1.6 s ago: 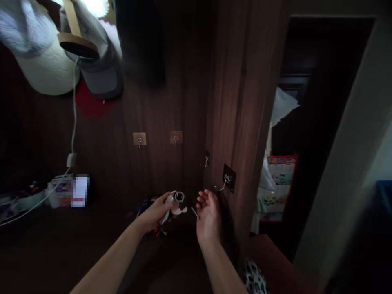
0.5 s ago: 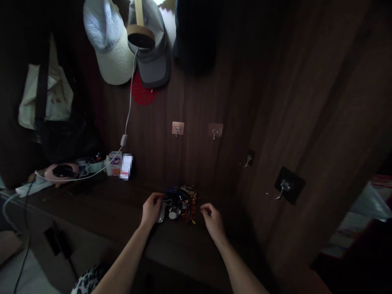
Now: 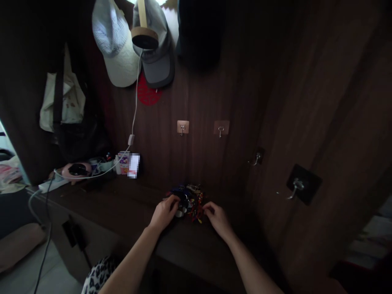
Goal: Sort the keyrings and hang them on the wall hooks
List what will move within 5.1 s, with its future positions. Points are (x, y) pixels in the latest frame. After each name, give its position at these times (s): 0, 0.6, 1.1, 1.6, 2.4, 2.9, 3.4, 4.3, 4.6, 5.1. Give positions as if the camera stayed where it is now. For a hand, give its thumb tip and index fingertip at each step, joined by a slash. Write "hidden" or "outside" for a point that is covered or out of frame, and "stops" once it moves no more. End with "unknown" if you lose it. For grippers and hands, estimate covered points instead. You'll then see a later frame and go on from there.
keyring with white car fob: (173, 209) (173, 209) (173, 209) (173, 209) (173, 209) (173, 209) (179, 210) (171, 204) (163, 200) (157, 206)
left hand: (177, 203)/(180, 202) (169, 202)/(172, 202) (170, 197)/(171, 213) (178, 191)/(183, 212) (176, 190)/(182, 210) (162, 190)/(162, 188) (173, 201)/(177, 197) (165, 194)/(168, 193) (156, 193)/(160, 190) (178, 199)/(184, 197)
right hand: (205, 209)/(202, 210) (218, 203)/(214, 200) (218, 204)/(214, 209) (229, 195)/(221, 216) (227, 197)/(220, 217) (211, 210)/(206, 206) (209, 211)/(204, 210) (208, 212)/(203, 212) (208, 212)/(203, 213) (199, 215)/(196, 207)

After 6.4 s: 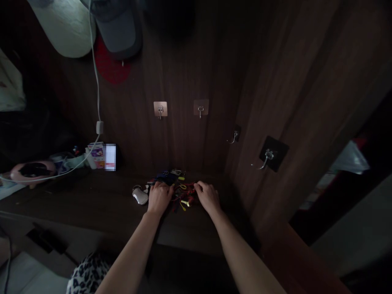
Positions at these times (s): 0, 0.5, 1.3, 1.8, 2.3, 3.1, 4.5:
keyring with multicolored braided tassel: (183, 194) (183, 195) (183, 187) (171, 183) (178, 179) (172, 180) (183, 183)
left hand: (173, 187)/(172, 194) (167, 183)/(168, 185) (182, 192)/(184, 188) (167, 180)/(170, 186) (169, 178)/(170, 182) (162, 179)/(162, 178) (167, 182)/(168, 181)
right hand: (196, 185)/(195, 189) (198, 187)/(196, 188) (189, 187)/(188, 186) (183, 194)/(181, 192) (199, 179)/(198, 177) (215, 175)/(214, 173) (202, 180)/(201, 176)

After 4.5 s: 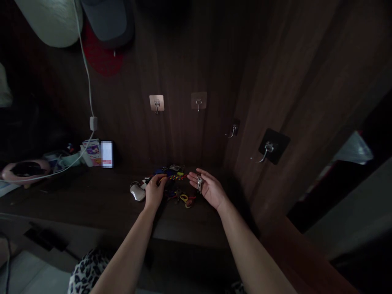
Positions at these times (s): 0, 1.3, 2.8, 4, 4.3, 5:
keyring with multicolored braided tassel: (181, 178) (181, 176) (194, 120) (196, 128) stops
left hand: (165, 178)/(166, 177) (164, 176)/(164, 175) (170, 181)/(173, 179) (170, 181)/(174, 181) (170, 181)/(173, 181) (166, 184)/(168, 180)
right hand: (200, 175)/(199, 171) (197, 177)/(194, 171) (195, 106)/(193, 105) (199, 152)/(201, 149) (192, 170)/(190, 168) (189, 183)/(184, 183)

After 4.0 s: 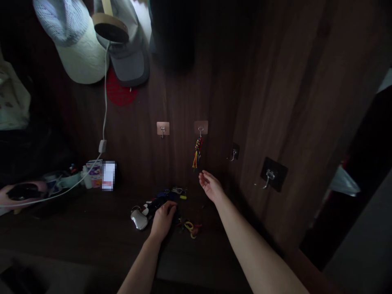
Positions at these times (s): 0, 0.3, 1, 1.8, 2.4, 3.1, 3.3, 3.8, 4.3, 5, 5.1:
keyring with black-headed key: hidden hidden hidden (174, 204) (174, 206) (177, 203) (177, 204) (179, 204) (182, 204) (186, 205) (187, 205)
left hand: (174, 207)/(178, 206) (175, 207)/(178, 206) (170, 209)/(171, 205) (170, 199)/(165, 202) (166, 198)/(162, 200) (174, 203)/(165, 189) (174, 203)/(165, 189) (176, 204)/(167, 189) (178, 207)/(169, 190) (183, 211)/(175, 191) (185, 214)/(178, 193)
right hand: (203, 175)/(205, 172) (196, 194)/(194, 192) (193, 208)/(188, 209) (178, 209)/(176, 205) (182, 204)/(180, 206) (185, 206)/(181, 206) (185, 204)/(183, 206) (189, 203)/(185, 198) (184, 207)/(179, 198) (184, 205)/(181, 197) (184, 205)/(183, 200)

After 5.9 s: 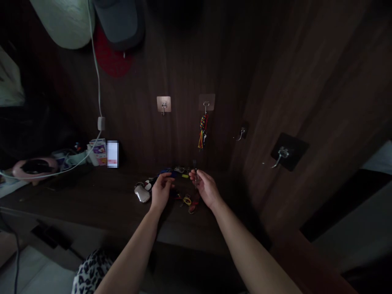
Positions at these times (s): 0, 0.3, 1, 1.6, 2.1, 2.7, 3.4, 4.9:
keyring with black-headed key: (196, 173) (203, 164) (206, 120) (206, 124) (205, 130) stops
left hand: (172, 179)/(171, 175) (173, 183)/(173, 177) (175, 184)/(177, 181) (175, 185)/(177, 182) (174, 184)/(177, 182) (174, 184)/(177, 182) (175, 184)/(178, 183) (177, 185)/(179, 186)
right hand: (198, 171)/(194, 171) (203, 165)/(201, 165) (204, 121)/(205, 123) (204, 122)/(205, 125) (204, 127)/(205, 128) (206, 132)/(208, 130) (201, 169)/(199, 167) (202, 179)/(197, 178)

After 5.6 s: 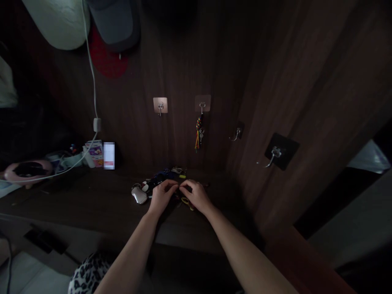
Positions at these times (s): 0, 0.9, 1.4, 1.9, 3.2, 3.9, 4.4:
small keyring with silver key: (179, 188) (183, 184) (183, 184) (183, 183) (221, 153) (225, 142) (226, 145)
left hand: (177, 186)/(178, 185) (182, 190)/(182, 187) (180, 187)/(181, 192) stops
right hand: (180, 188)/(179, 189) (188, 178)/(188, 179) (188, 177)/(189, 180) (189, 177)/(191, 179) (225, 149)/(225, 150) (228, 138)/(228, 140) (229, 143)/(231, 145)

